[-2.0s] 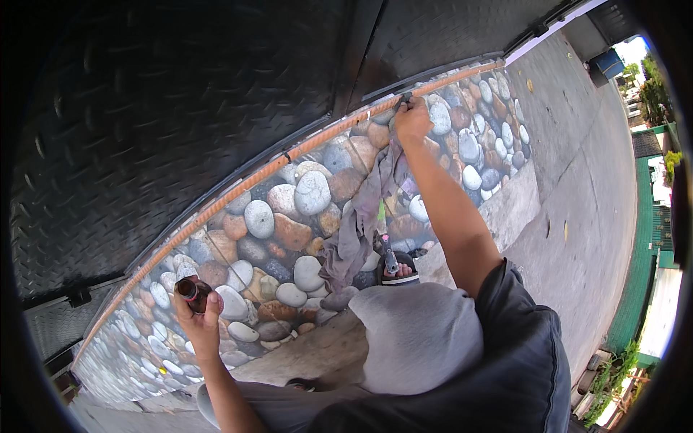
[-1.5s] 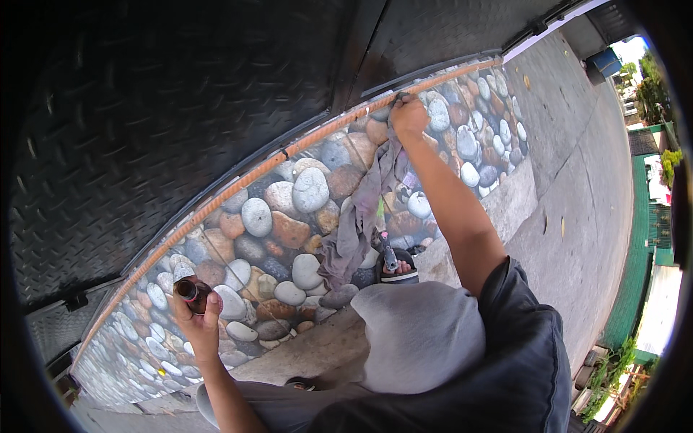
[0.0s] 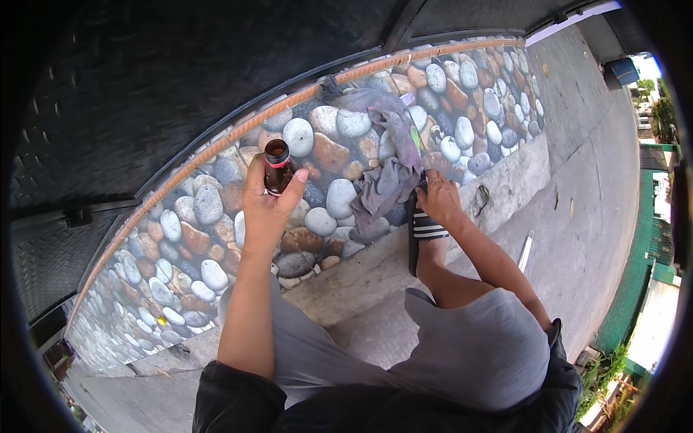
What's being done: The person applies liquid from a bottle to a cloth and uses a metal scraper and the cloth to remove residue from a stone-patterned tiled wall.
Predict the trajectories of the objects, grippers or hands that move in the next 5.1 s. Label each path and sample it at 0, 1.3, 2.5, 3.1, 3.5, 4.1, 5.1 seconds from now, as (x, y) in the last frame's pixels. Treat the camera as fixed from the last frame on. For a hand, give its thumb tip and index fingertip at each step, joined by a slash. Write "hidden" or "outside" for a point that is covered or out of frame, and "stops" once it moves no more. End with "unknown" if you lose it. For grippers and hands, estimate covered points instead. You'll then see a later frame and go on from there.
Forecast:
small brown glass bottle: (278, 168) (242, 169) (248, 163) (248, 166) stops
metal scraper with green label: (418, 155) (327, 106) (346, 107) (346, 100) (346, 97) (359, 98) (347, 105)
left hand: (305, 173)/(286, 162) (263, 170)/(246, 161) (269, 166)/(251, 155) (268, 170)/(253, 159) stops
right hand: (419, 189)/(430, 175) (328, 121)/(334, 110) (338, 128)/(349, 109) (342, 126)/(351, 104) (350, 119)/(352, 102) (362, 125)/(361, 102) (346, 126)/(352, 109)

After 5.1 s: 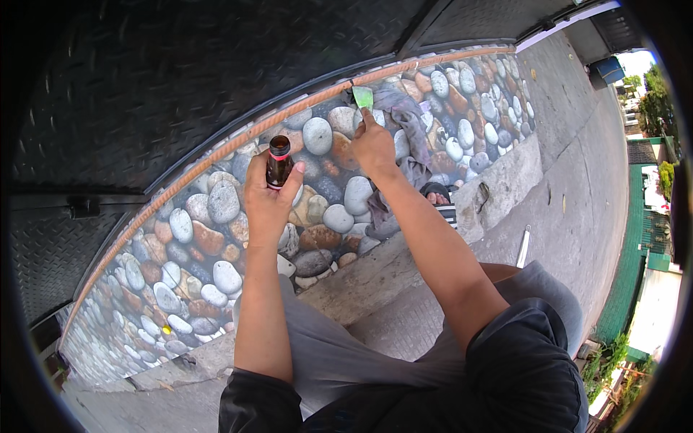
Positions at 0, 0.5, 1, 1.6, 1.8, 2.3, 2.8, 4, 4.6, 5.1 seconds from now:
metal scraper with green label: (365, 106) (359, 106) (359, 106) (372, 101) (367, 105) (359, 103) (351, 103) (343, 99) stops
right hand: (361, 126)/(365, 111) (358, 131)/(363, 112) (362, 126)/(364, 109) (370, 126)/(372, 108) (363, 131)/(366, 112) (356, 114)/(358, 104) (343, 116)/(344, 109) (333, 114)/(336, 105) (338, 106)/(338, 98) (339, 105)/(340, 97)

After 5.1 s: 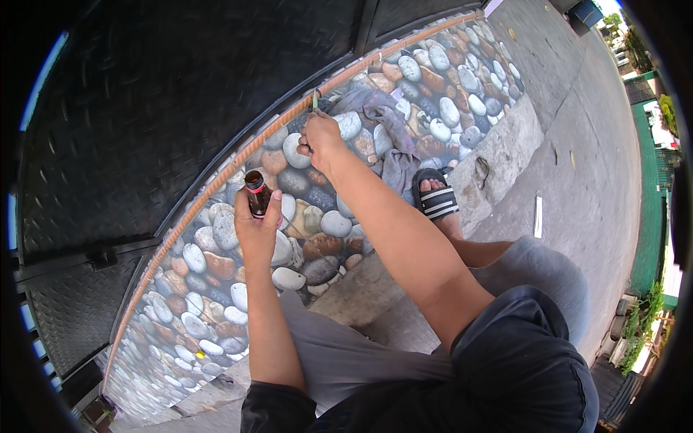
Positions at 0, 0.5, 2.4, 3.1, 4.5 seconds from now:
small brown glass bottle: (258, 195) (256, 198) (266, 185) (277, 180) (244, 209)
metal scraper with green label: (315, 108) (318, 106) (326, 105) (369, 95) (348, 91)
left hand: (278, 192)/(264, 189) (276, 195)/(262, 192) (287, 184)/(272, 179) (297, 181)/(280, 175) (262, 206)/(249, 205)
right hand: (310, 116)/(312, 108) (314, 116)/(315, 107) (328, 108)/(320, 111) (380, 107)/(389, 109) (362, 101)/(356, 84)

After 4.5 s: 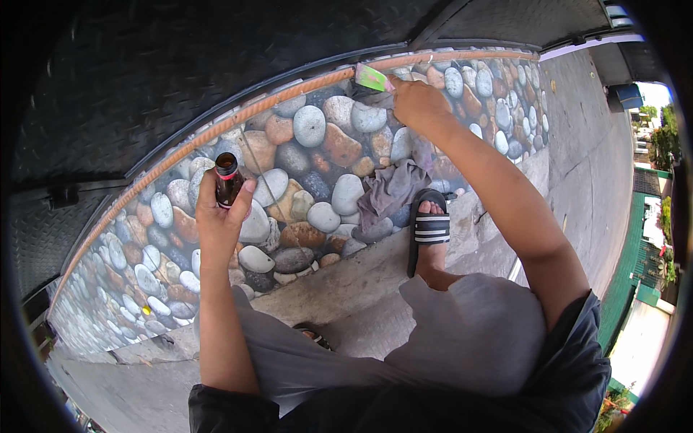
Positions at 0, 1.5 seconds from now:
right hand: (392, 97)/(392, 77) (398, 80)/(387, 69)

